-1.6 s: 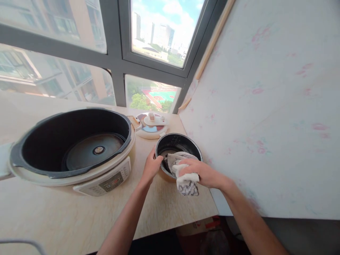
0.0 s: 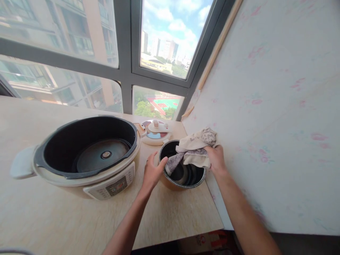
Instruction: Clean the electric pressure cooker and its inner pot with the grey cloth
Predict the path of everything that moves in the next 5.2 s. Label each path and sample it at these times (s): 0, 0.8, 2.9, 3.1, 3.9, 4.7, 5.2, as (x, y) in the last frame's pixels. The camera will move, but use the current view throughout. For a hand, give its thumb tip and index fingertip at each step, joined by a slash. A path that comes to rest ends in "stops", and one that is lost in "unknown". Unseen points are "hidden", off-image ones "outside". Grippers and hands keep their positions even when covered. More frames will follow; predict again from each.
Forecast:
grey patterned cloth: (194, 149) (218, 149) hidden (190, 156) (193, 157) (189, 158) (203, 161)
left hand: (166, 157)/(159, 151) (173, 155)/(177, 154) (204, 192)/(217, 181) (193, 188)/(205, 178) (183, 166)/(183, 171) (210, 179)/(208, 166) (177, 160)/(176, 153)
right hand: (199, 143)/(202, 136) (227, 140)/(225, 132) unknown

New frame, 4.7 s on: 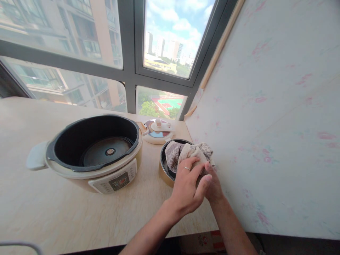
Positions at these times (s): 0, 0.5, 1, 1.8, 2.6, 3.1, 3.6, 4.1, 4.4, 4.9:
grey patterned cloth: (189, 156) (204, 159) (197, 165) (211, 159) (168, 146) (179, 138) (187, 161) (175, 152) (167, 158) (182, 173)
black and copper inner pot: (174, 164) (174, 164) (174, 164) (174, 164) (185, 163) (180, 164) stops
left hand: (209, 177)/(208, 164) (177, 158)/(176, 152) (175, 153)/(184, 150) (182, 163)/(181, 157) (169, 165)/(162, 149) (168, 166)/(160, 151) (167, 166)/(159, 150) (167, 166)/(161, 148) (167, 165)/(160, 149) (165, 165)/(159, 151)
right hand: (207, 161)/(193, 161) (210, 159)/(210, 155) (200, 170)/(198, 159) (209, 160)/(212, 149) (163, 150)/(170, 137) (181, 144)/(182, 131) (193, 166)/(190, 153) (175, 156)/(178, 149) (170, 166)/(166, 160) (191, 171)/(185, 171)

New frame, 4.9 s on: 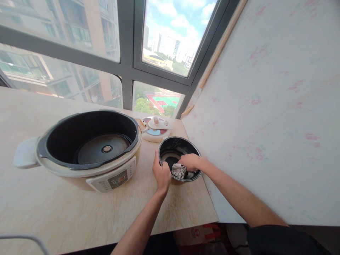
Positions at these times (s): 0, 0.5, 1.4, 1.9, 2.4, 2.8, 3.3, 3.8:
grey patterned cloth: (180, 171) (176, 148) (175, 149) (174, 150) (178, 174) (177, 151) (167, 160) (171, 172)
left hand: (164, 162)/(157, 149) (165, 163)/(159, 148) (164, 159)/(159, 148) (163, 158)/(159, 149) (161, 158)/(159, 149) (162, 158)/(159, 149) (158, 158)/(160, 151) (155, 155)/(159, 148)
right hand: (188, 168)/(182, 168) (164, 155)/(165, 157) unknown

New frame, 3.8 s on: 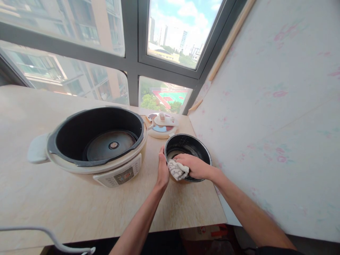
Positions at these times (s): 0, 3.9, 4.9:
grey patterned cloth: (178, 170) (210, 183) (214, 166)
black and copper inner pot: (188, 159) (176, 170) (183, 181)
left hand: (161, 152)/(165, 145) (171, 188)/(166, 193) (155, 191)/(163, 203)
right hand: (183, 171)/(174, 170) (204, 187)/(207, 173) (210, 169)/(208, 168)

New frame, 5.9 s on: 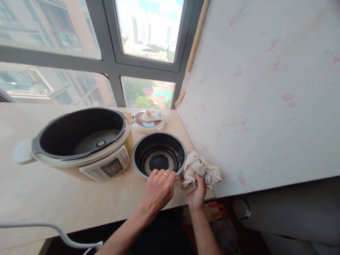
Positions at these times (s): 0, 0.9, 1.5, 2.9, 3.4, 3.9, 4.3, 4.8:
grey patterned cloth: (199, 171) (205, 162) (209, 156) hidden (187, 141) (190, 143) (197, 153) (193, 149)
black and copper inner pot: (159, 157) (160, 155) (167, 157) (160, 160) (161, 163) stops
left hand: (176, 175)/(173, 180) (143, 154)/(141, 163) (160, 159)/(168, 158) (160, 176)/(150, 175) (162, 191)/(153, 187) (161, 196)/(152, 191) (160, 193)/(152, 190) (161, 194)/(152, 188)

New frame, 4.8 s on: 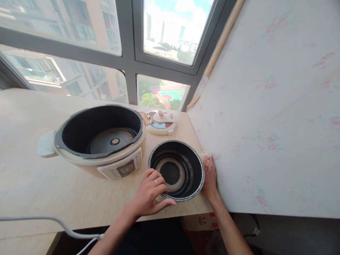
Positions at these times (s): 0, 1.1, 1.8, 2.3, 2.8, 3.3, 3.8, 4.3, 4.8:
grey patterned cloth: (206, 157) (187, 169) stops
black and copper inner pot: (176, 171) (176, 170) (179, 170) (196, 172) (208, 132) (90, 78) (72, 102) (86, 115) (98, 124)
left hand: (177, 202)/(166, 194) (158, 178)/(154, 163) (160, 179)/(158, 163) (172, 180)/(167, 155) (165, 131)/(166, 97) outside/(12, 46) outside/(6, 87) (19, 118)/(38, 104) (54, 126)/(63, 118)

